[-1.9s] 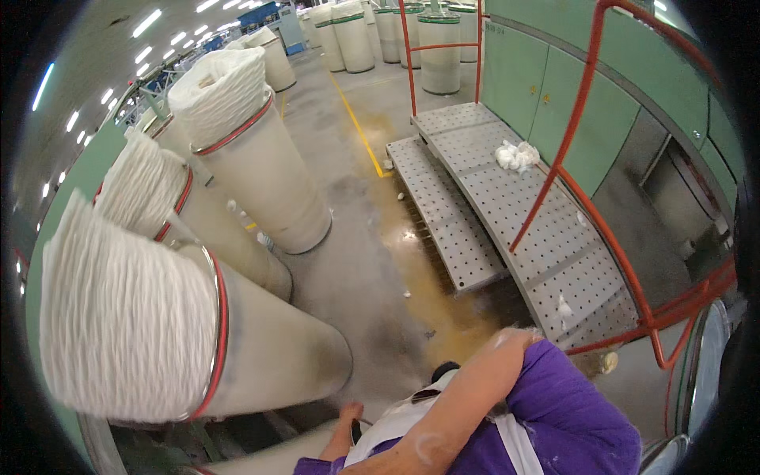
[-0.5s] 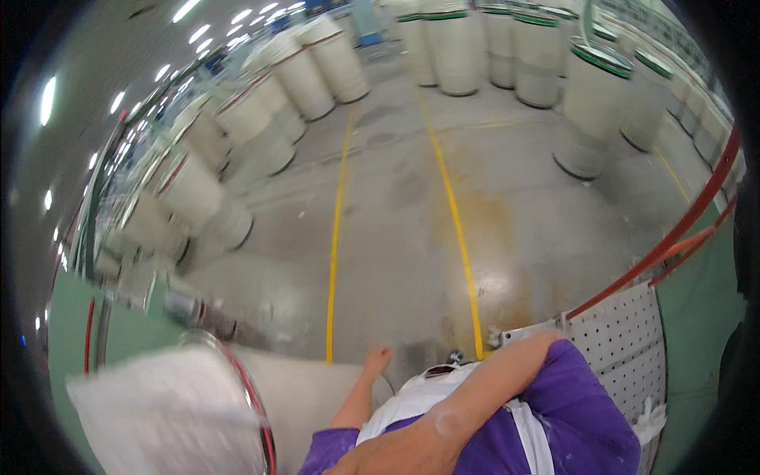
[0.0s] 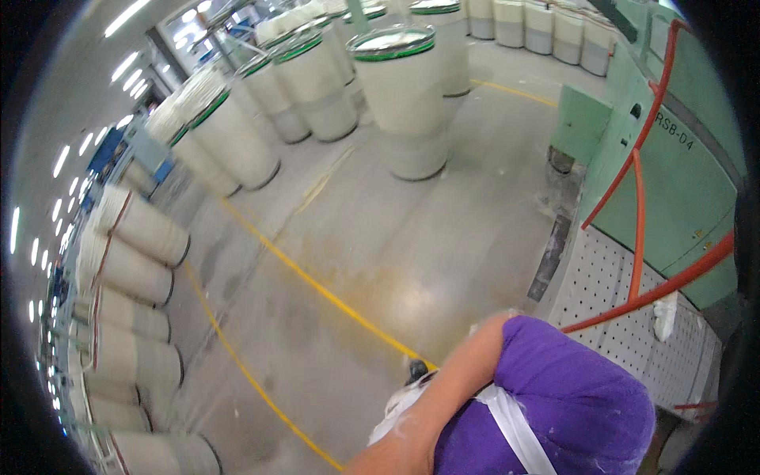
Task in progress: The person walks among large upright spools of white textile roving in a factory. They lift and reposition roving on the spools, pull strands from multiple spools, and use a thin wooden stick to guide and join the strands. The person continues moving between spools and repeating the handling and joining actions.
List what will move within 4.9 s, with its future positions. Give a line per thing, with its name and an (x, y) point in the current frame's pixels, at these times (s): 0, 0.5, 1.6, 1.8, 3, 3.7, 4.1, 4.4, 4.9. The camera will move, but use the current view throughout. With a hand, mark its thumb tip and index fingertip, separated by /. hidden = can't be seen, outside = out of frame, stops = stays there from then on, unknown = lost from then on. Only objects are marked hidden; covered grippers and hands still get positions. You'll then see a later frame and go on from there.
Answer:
white roving can with green band: (445, 47) (445, 47) (445, 47) (445, 47) (440, 28) (443, 18) (447, 16) (448, 11) (451, 10)
left hand: (374, 430)/(375, 433) (343, 227)/(344, 228) (445, 132)/(443, 134) (456, 107)/(454, 111) (461, 7)/(460, 6) (466, 4)/(465, 7) (464, 5)/(466, 11) (464, 4)/(460, 7) (464, 12)/(466, 19)
right hand: outside (459, 172)/(463, 172) (501, 62)/(503, 64) (500, 47)/(501, 49) (493, 19)/(492, 19) (459, 2)/(456, 1) (462, 5)/(459, 4) (463, 7)/(461, 10) (457, 9)/(453, 11)

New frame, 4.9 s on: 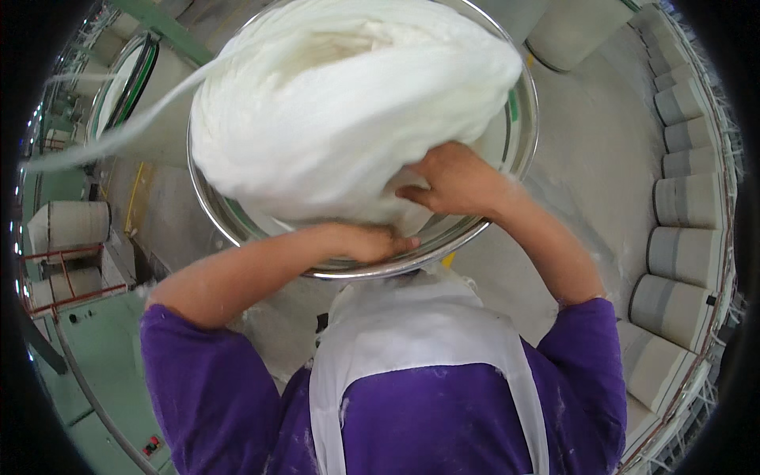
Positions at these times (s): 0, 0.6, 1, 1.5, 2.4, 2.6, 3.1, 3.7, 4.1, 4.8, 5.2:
white roving can with green band: (362, 160) (359, 181) (347, 161) (339, 132) (357, 165) (349, 142) stops
coil of white roving: (350, 107) (345, 78) (345, 69) (329, 81) (294, 60) (276, 53) (262, 66) (305, 59) (326, 31) stops
left hand: (421, 247)/(395, 249) (337, 134)/(337, 126) (294, 117)/(297, 105) (257, 198)/(250, 200) (393, 85)/(371, 83) (381, 72)/(363, 83) (330, 99)/(327, 103) (414, 146)/(413, 131) (570, 81)/(563, 58) (574, 1)/outside outside
right hand: (411, 200)/(406, 175) (495, 183)/(493, 159) (408, 208)/(422, 193) (403, 191)/(413, 175) (492, 72)/(478, 58) (446, 25)/(435, 11) (522, 4)/outside (441, 16)/(430, 10) (557, 57)/(549, 53) outside outside

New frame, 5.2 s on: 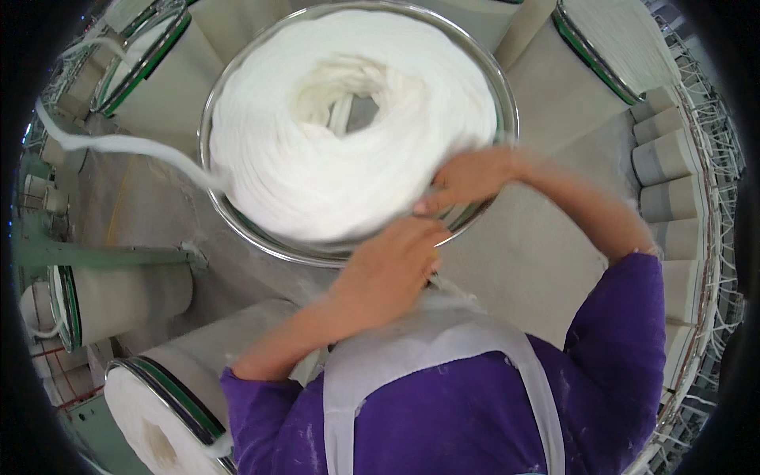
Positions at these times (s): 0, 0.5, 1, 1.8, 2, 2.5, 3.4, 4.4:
white roving can with green band: (359, 140) (370, 162) (351, 169) (349, 149) (349, 149) (349, 149) (326, 142) (231, 134)
coil of white roving: (350, 121) (358, 116) (326, 106) (288, 114) (281, 118) (249, 102) (170, 82) (170, 82)
left hand: (436, 264)/(444, 238) (401, 209)/(384, 196) (282, 151)/(275, 130) (375, 154)/(368, 133) (364, 130)/(354, 109) (317, 107)/(300, 93) (438, 208)/(416, 185) (315, 35)/(313, 21)
right hand: (419, 215)/(440, 194) (493, 163)/(474, 147) (448, 208)/(455, 179) (384, 176)/(378, 163) (431, 117)/(435, 98) (493, 39)/(489, 30) (506, 152)/(498, 161) outside

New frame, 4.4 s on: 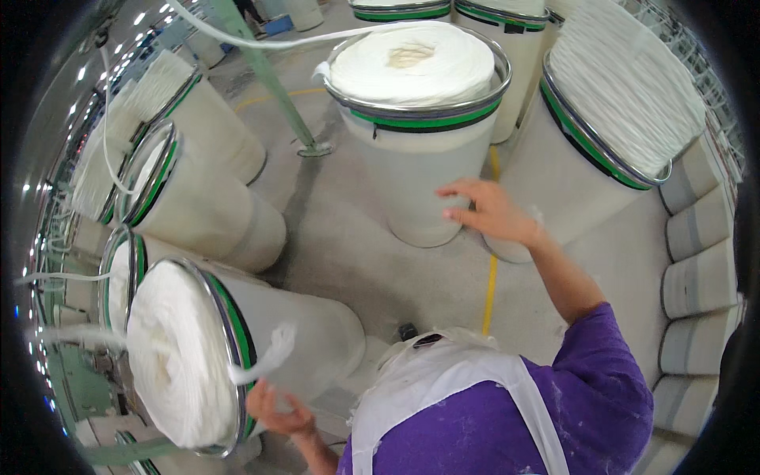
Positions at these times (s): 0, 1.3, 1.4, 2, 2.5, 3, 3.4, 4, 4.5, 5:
white roving can with green band: (419, 133) (362, 75) (350, 75) (301, 81) (279, 39) stops
white roving can with green band: (401, 11) (401, 11) (401, 11) (401, 11) outside (406, 11) (402, 26) stops
left hand: (279, 386)/(267, 380) (413, 101)/(398, 100) (390, 84)/(377, 85) (297, 60)/(286, 57) (379, 19)/(380, 13) (417, 6)/(415, 21) (412, 4)/(412, 3) (413, 18)/(412, 21) outside/(412, 1) outside/(407, 2)
right hand: (448, 215)/(443, 193) (435, 74)/(427, 51) (416, 72)/(410, 53) (435, 19)/(436, 18) (443, 8)/(452, 7) (456, 30)/(457, 36) (421, 22)/(427, 28) (412, 5)/(411, 1) (440, 11)/(446, 9) outside

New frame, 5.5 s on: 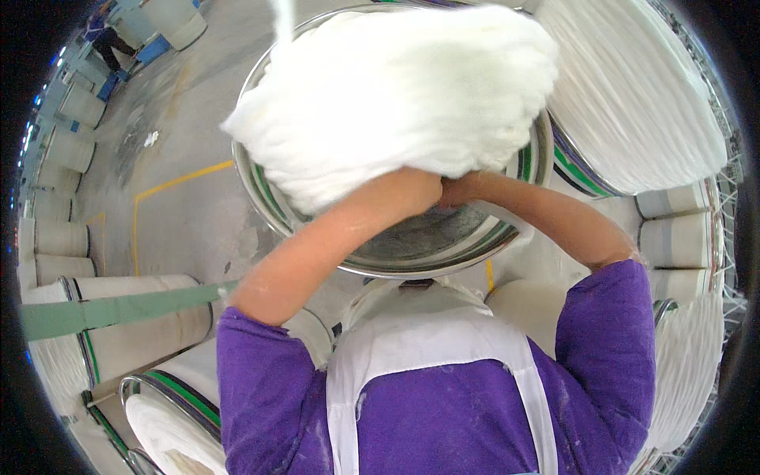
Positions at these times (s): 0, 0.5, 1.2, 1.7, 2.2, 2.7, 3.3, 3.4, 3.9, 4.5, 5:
white roving can with green band: (392, 184) (392, 184) (393, 134) (306, 116) (249, 116) (241, 98) (207, 123) (200, 129) (208, 126) (221, 122) (224, 133)
heaped roving can with purple and green bands: (468, 9) (468, 9) (468, 9) (468, 9) (468, 9) outside outside outside outside outside (398, 48)
coil of white roving: (392, 97) (387, 71) (195, 140) stops
left hand: (428, 177)/(430, 170) (380, 169)/(377, 165) (367, 284)/(339, 263) (306, 245)/(283, 234) (283, 196)/(258, 204) (316, 153)/(297, 151) (179, 233)/(162, 213) (172, 239)/(155, 223) (214, 239)/(193, 228) (222, 220)/(203, 216) (221, 236)/(198, 234)
right hand: (422, 202)/(411, 171) (414, 196)/(412, 182) (544, 203)/(525, 201) (450, 106)/(439, 120) (318, 56)/(334, 74) (405, 7)/(410, 8) (464, 15)/(485, 21) (461, 13)/(484, 20) (380, 9)/(407, 20) (293, 26)/(298, 30) (412, 17)/(409, 21)

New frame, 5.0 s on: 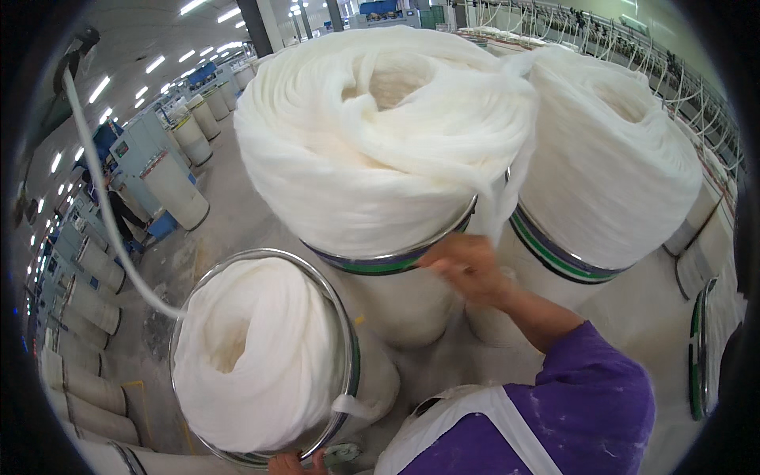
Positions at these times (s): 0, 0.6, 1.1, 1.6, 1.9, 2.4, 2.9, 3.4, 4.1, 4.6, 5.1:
white roving can with green band: (285, 359) (305, 370) (305, 365) (288, 376) stops
long white roving strand: (489, 196) (489, 196) (506, 265) (496, 302) (499, 279) (458, 280) (443, 282) (432, 288) (434, 273) (452, 232) (464, 234)
left hand: (319, 448)/(294, 448) (341, 431)/(318, 447) (351, 429)/(336, 430) (449, 331)/(439, 316) (499, 305)/(500, 304) (460, 383)/(453, 376) (382, 365)/(374, 355) (435, 361)/(438, 353) (384, 365)/(390, 353) (380, 390)/(388, 374) (390, 399)/(401, 382)
right hand: (436, 271)/(429, 263) (509, 168)/(522, 154) (504, 361)/(504, 350) (498, 390)/(496, 388) (519, 375)/(510, 374) (466, 361)/(455, 357) (437, 351)/(427, 341) (410, 412)/(400, 392) (513, 390)/(506, 392) (522, 380)/(520, 378) (445, 319)/(447, 309)

